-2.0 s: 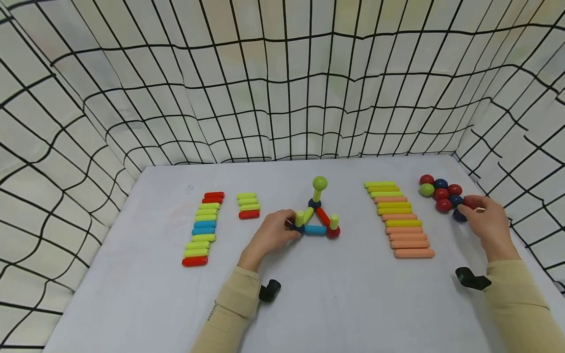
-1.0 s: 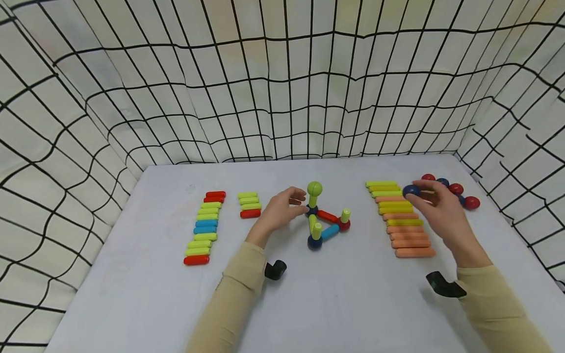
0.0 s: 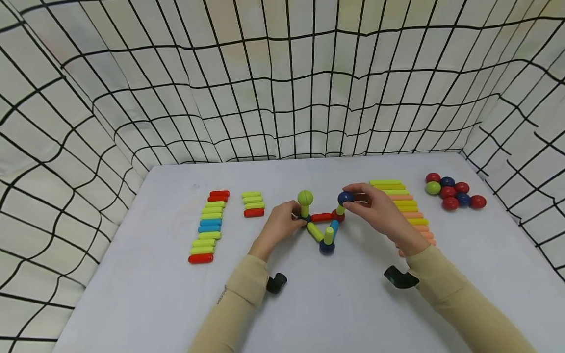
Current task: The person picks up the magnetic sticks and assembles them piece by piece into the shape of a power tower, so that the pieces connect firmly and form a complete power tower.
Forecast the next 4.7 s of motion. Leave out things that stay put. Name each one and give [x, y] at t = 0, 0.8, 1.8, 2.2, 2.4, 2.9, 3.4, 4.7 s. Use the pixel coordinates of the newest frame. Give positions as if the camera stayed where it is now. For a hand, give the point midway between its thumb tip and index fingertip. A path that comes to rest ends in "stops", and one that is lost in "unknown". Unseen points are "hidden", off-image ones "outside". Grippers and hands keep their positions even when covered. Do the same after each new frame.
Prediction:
dark blue magnetic ball: [345, 199] [338, 193] [326, 183] stops
red magnetic ball: [450, 204] [450, 204] [450, 205] [431, 188] [394, 190] [348, 208] stops
long peach magnetic stick: [418, 252] [418, 252] [418, 252] [418, 252] [418, 252] [418, 252] [418, 252] [357, 210]
left hand: [294, 217] [295, 221] [297, 227] [298, 225] [299, 226] [299, 227] [296, 222] [296, 204]
right hand: [334, 198] [346, 189] [437, 203] [415, 186] [381, 189] [336, 208] [384, 212] [344, 205]

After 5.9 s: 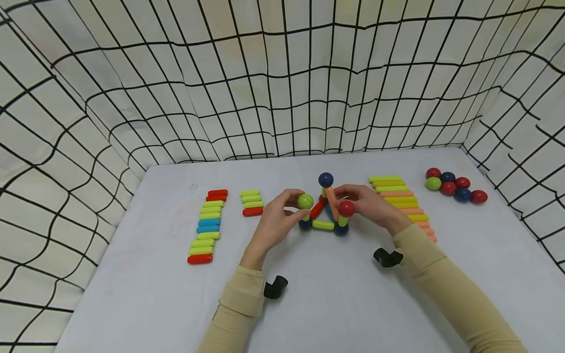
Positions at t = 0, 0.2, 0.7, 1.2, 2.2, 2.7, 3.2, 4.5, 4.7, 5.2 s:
dark blue magnetic ball: [326, 179] [325, 179] [315, 180] [306, 182] [308, 192] [308, 193] [309, 194] [331, 206] [336, 206] [336, 205]
red magnetic ball: [346, 208] [346, 209] [348, 199] [342, 176] [341, 177] [340, 177] [339, 177] [309, 181] stops
long peach magnetic stick: [333, 202] [332, 202] [329, 201] [324, 191] [325, 196] [325, 196] [325, 196] [319, 204] stops
long peach magnetic stick: hidden hidden hidden hidden [418, 246] [370, 215] [341, 196] [326, 192] stops
left hand: [296, 203] [295, 207] [296, 227] [302, 218] [297, 203] [297, 196] [298, 196] [309, 226] [312, 220] [297, 183]
right hand: [322, 199] [327, 206] [333, 216] [340, 201] [403, 247] [356, 211] [330, 199] [337, 202] [342, 201] [398, 229]

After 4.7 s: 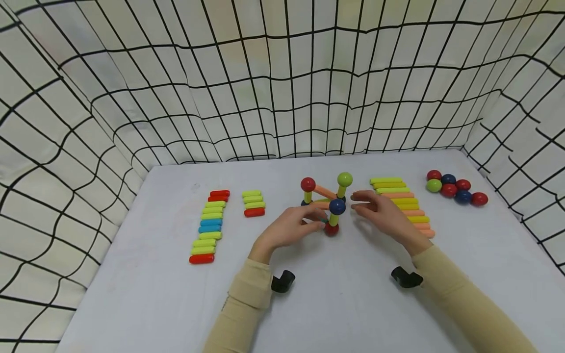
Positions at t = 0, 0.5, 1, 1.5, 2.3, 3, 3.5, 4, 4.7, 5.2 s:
dark blue magnetic ball: [337, 207] [338, 206] [344, 210] [344, 210] [344, 209] [343, 212] [343, 212] [340, 213] [317, 204] [310, 200]
red magnetic ball: [308, 184] [308, 184] [308, 195] [308, 196] [307, 196] [308, 195] [307, 195] [312, 189] [326, 176] [329, 176]
long peach magnetic stick: [417, 233] [414, 234] [413, 240] [362, 213] [340, 200] [340, 200] [339, 200] [344, 202] [333, 213] [326, 213]
left hand: [313, 220] [298, 184] [299, 195] [299, 196] [299, 196] [299, 196] [311, 232] [322, 241] [302, 221] [264, 208]
right hand: [343, 202] [399, 230] [391, 240] [348, 205] [327, 199] [327, 200] [330, 193] [331, 200] [336, 216] [334, 215]

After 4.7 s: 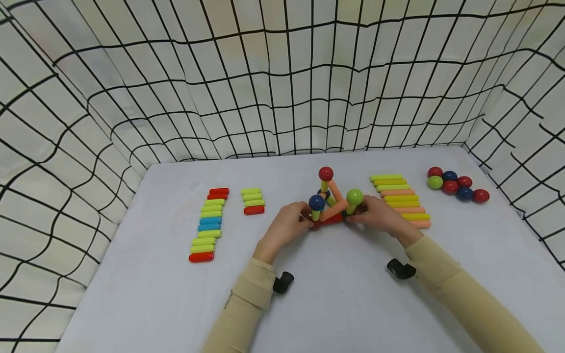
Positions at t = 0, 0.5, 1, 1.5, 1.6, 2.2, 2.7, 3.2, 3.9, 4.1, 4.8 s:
dark blue magnetic ball: [317, 202] [309, 198] [309, 198] [309, 198] [309, 198] [307, 197] stops
long peach magnetic stick: [333, 211] [326, 211] [327, 211] [326, 212] [326, 212] [323, 207] stops
short red magnetic stick: [254, 210] [256, 211] [258, 211] [295, 187] [302, 185] stops
short lime magnetic stick: [254, 203] [254, 203] [254, 203] [254, 203] [254, 203] [254, 203] [256, 204] [258, 205] [299, 163] [313, 159] [321, 154]
left hand: [302, 219] [264, 206] [248, 212] [283, 188] [290, 185] [294, 183] [273, 185] [249, 205] [290, 165] [301, 158] [310, 152]
right hand: [336, 214] [334, 213] [333, 212] [334, 214] [333, 214] [328, 203] stops

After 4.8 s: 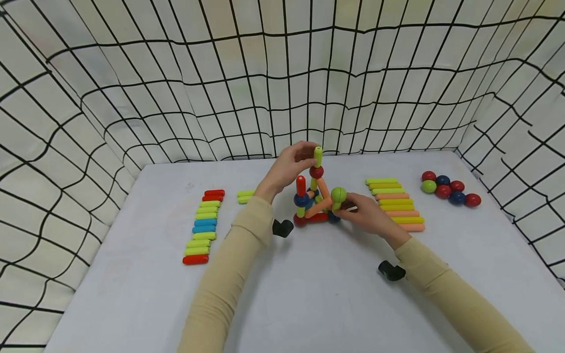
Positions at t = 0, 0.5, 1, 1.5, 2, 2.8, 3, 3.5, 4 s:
dark blue magnetic ball: [301, 200] [300, 201] [299, 200] [300, 201] [296, 176] [300, 170] [306, 171] stops
red magnetic ball: [316, 172] [313, 173] [313, 173] [313, 173] [332, 176] [335, 181] [339, 188] [339, 195] [339, 195]
long peach magnetic stick: [310, 195] [309, 195] [309, 195] [309, 195] [312, 185] [314, 184] [317, 187] stops
long peach magnetic stick: [323, 189] [321, 190] [321, 190] [321, 189] [326, 192] [321, 199] [321, 205] stops
long peach magnetic stick: [318, 208] [317, 209] [317, 208] [317, 208] [303, 197] hidden hidden hidden hidden
short red magnetic stick: [301, 186] [299, 187] [299, 188] [299, 187] [297, 162] [302, 157] [307, 158] stops
short lime magnetic stick: [318, 157] [315, 158] [315, 158] [315, 158] [337, 163] [340, 169] [345, 180] [345, 184] [345, 185]
short lime magnetic stick: [245, 199] [245, 199] [245, 199] [245, 199] [245, 199] [250, 200] [252, 201] [279, 193] [299, 187]
left hand: [307, 155] [305, 155] [293, 167] [290, 228] [287, 205] [243, 200] [239, 203] [268, 194] [289, 186]
right hand: [322, 208] [321, 208] [322, 208] [323, 209] [312, 224] [324, 192] [324, 196] [322, 202] [321, 202]

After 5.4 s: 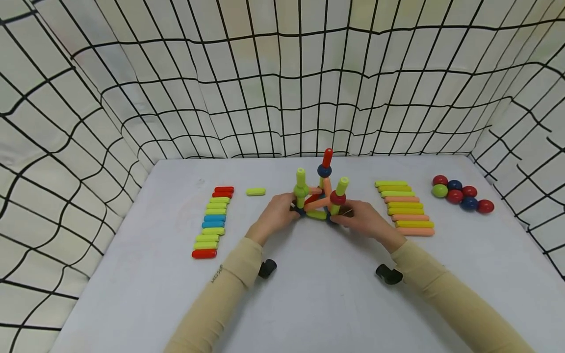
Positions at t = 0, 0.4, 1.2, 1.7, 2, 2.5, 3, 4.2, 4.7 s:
red magnetic ball: [337, 198] [329, 199] [329, 199] [325, 204] [324, 205] [325, 206] stops
short lime magnetic stick: [342, 186] [332, 189] [331, 189] [327, 194] [326, 195] [328, 194] [327, 196] [326, 198] [331, 196]
short lime magnetic stick: [256, 191] [266, 196] [287, 206] [306, 197] [308, 197] stops
left hand: [289, 209] [267, 190] [275, 208] [294, 195] [296, 194] [297, 194] [295, 194] [284, 185] [284, 188]
right hand: [321, 214] [322, 211] [315, 179] [316, 185] [317, 187] [317, 188] [317, 188] [317, 193] [314, 188]

